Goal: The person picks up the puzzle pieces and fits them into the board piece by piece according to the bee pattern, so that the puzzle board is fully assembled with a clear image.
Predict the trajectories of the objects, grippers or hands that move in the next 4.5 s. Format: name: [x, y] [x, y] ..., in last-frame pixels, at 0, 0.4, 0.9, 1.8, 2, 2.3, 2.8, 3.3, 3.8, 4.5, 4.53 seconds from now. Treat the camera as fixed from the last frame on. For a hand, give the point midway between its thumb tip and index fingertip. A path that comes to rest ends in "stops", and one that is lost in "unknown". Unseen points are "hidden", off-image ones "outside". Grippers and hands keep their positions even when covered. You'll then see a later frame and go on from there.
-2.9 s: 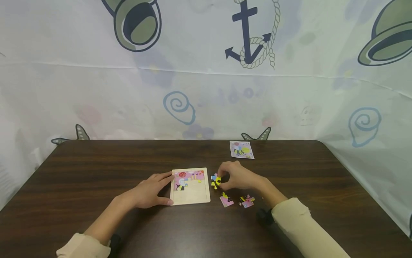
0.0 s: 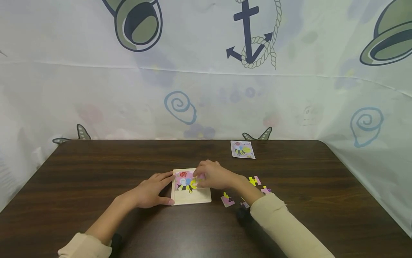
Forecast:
yellow and pink bee face puzzle piece: [254, 181] [254, 181] [254, 181] [254, 181] [254, 181] [254, 181] [254, 181] [254, 181] [248, 178] [225, 178] [224, 178]
right hand: [190, 182] [209, 177] [241, 174] [252, 180] [251, 180] [252, 180] [252, 180] [252, 181] [247, 178] [224, 179] [223, 179]

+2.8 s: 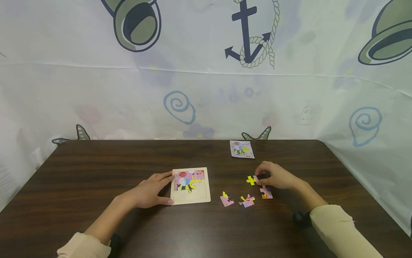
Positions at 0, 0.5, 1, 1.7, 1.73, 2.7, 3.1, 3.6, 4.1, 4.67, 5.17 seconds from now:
yellow and pink bee face puzzle piece: [253, 181] [253, 180] [247, 178] [224, 178] [223, 178] [198, 183] stops
right hand: [251, 179] [251, 180] [246, 177] [223, 179] [222, 179] [198, 185] stops

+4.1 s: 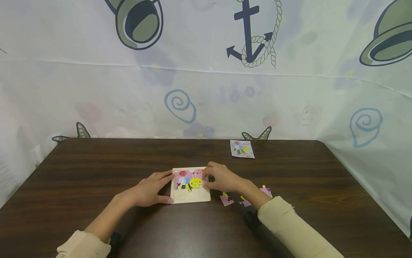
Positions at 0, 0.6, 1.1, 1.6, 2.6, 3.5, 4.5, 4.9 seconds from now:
right hand: [198, 184] [197, 184] [196, 184] [198, 184] [224, 198] [225, 200] [224, 200] [223, 197]

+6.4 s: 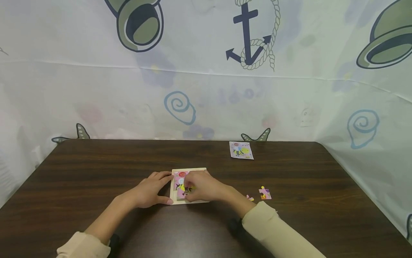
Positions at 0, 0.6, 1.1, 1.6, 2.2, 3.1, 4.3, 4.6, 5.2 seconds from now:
right hand: [181, 193] [177, 195] [177, 196] [178, 195] [176, 194] [176, 193] [224, 184] [238, 188] [244, 200]

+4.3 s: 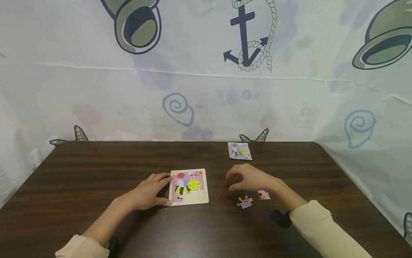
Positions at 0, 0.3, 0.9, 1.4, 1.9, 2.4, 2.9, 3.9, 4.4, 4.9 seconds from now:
pink edge puzzle piece with bee legs: [245, 203] [245, 203] [245, 202] [245, 203] [245, 202] [245, 200] [232, 194] [198, 194] [190, 195] [188, 196]
right hand: [223, 185] [237, 189] [243, 201] [243, 202] [244, 202] [244, 199] [231, 194] [198, 195] [190, 196] [188, 197]

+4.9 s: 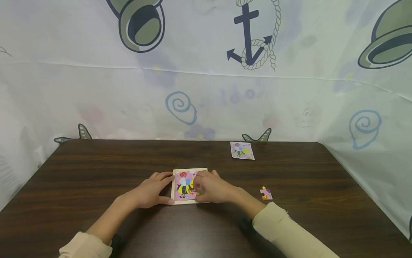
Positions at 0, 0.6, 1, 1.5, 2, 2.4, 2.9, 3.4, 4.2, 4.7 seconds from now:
pink corner puzzle piece with orange patch: [267, 193] [267, 193] [267, 193] [267, 193] [267, 193] [267, 193] [266, 193] [265, 193] [258, 191] [235, 188]
right hand: [190, 196] [190, 196] [191, 195] [202, 189] [230, 185] [259, 188] [263, 194] [263, 194] [256, 192] [234, 189]

